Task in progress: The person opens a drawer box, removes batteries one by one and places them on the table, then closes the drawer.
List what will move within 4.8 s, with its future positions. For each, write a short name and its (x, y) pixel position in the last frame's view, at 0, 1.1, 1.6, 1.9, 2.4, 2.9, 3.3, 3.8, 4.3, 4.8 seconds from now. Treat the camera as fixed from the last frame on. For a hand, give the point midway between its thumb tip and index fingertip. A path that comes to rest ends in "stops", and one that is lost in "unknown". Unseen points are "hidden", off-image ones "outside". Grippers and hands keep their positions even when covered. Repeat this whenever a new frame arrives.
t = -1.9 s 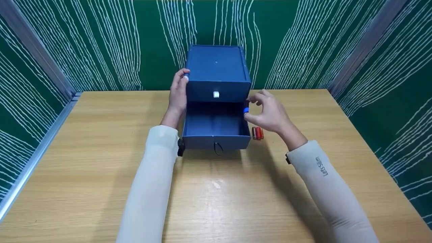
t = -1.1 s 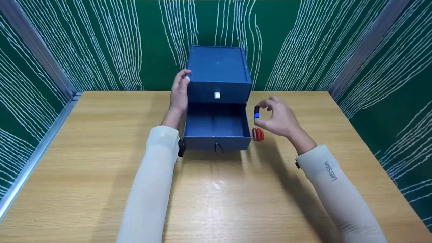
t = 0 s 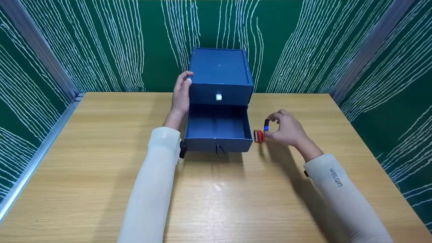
blue and black battery: (267, 125) (266, 133) (265, 134) (265, 135) (266, 136) (265, 136) (265, 136) (270, 138) stops
right hand: (275, 126) (275, 133) (274, 134) (274, 135) (275, 136) (274, 136) (274, 135) (276, 130) (275, 120) (274, 118)

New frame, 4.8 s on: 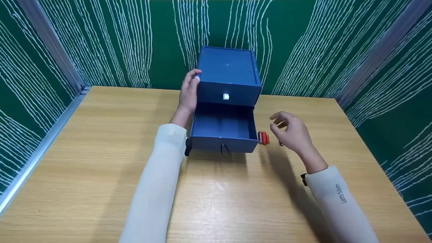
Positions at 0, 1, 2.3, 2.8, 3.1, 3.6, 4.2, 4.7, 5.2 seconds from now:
blue drawer with black loop handle: (224, 134) (224, 134) (224, 134) (223, 133) (223, 133) (223, 126) (224, 114) stops
right hand: (280, 121) (268, 129) (240, 152) (233, 156) (232, 155) (232, 144) (233, 127) (235, 122) (234, 123)

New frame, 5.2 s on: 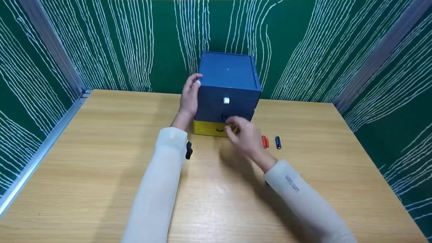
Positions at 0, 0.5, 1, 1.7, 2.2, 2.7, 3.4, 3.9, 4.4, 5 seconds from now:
yellow drawer with black loop handle: (217, 129) (217, 129) (219, 129) (220, 129) (220, 129) (220, 130) (221, 137) (220, 139) stops
right hand: (234, 127) (231, 135) (230, 137) (228, 139) (228, 139) (228, 141) (228, 153) (228, 157) (228, 159) (229, 162)

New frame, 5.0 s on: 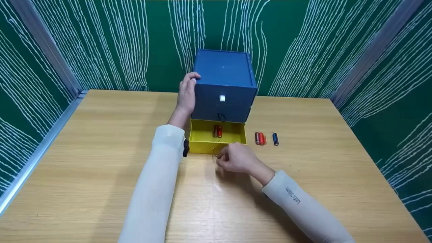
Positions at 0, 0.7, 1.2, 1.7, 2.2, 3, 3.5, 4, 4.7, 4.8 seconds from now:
right hand: (226, 159) (226, 163) (228, 168) (228, 163) (230, 145) (227, 137) stops

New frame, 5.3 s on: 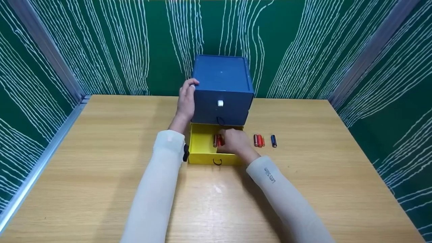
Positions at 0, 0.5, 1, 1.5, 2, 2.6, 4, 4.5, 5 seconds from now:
red battery: (219, 140) (219, 140) (219, 140) (218, 139) (223, 136) (234, 134) (264, 135) (266, 138) (266, 139)
right hand: (227, 142) (227, 141) (226, 140) (225, 138) (229, 136) (241, 134) (271, 134) (274, 138) (274, 140)

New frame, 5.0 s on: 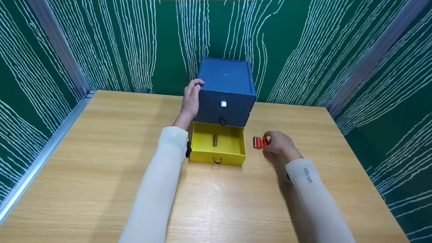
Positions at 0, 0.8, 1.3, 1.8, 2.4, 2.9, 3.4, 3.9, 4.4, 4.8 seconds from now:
right hand: (272, 143) (272, 137) (272, 137) (271, 135) (266, 135) (262, 135) (258, 135) (250, 134) (241, 134) (234, 135)

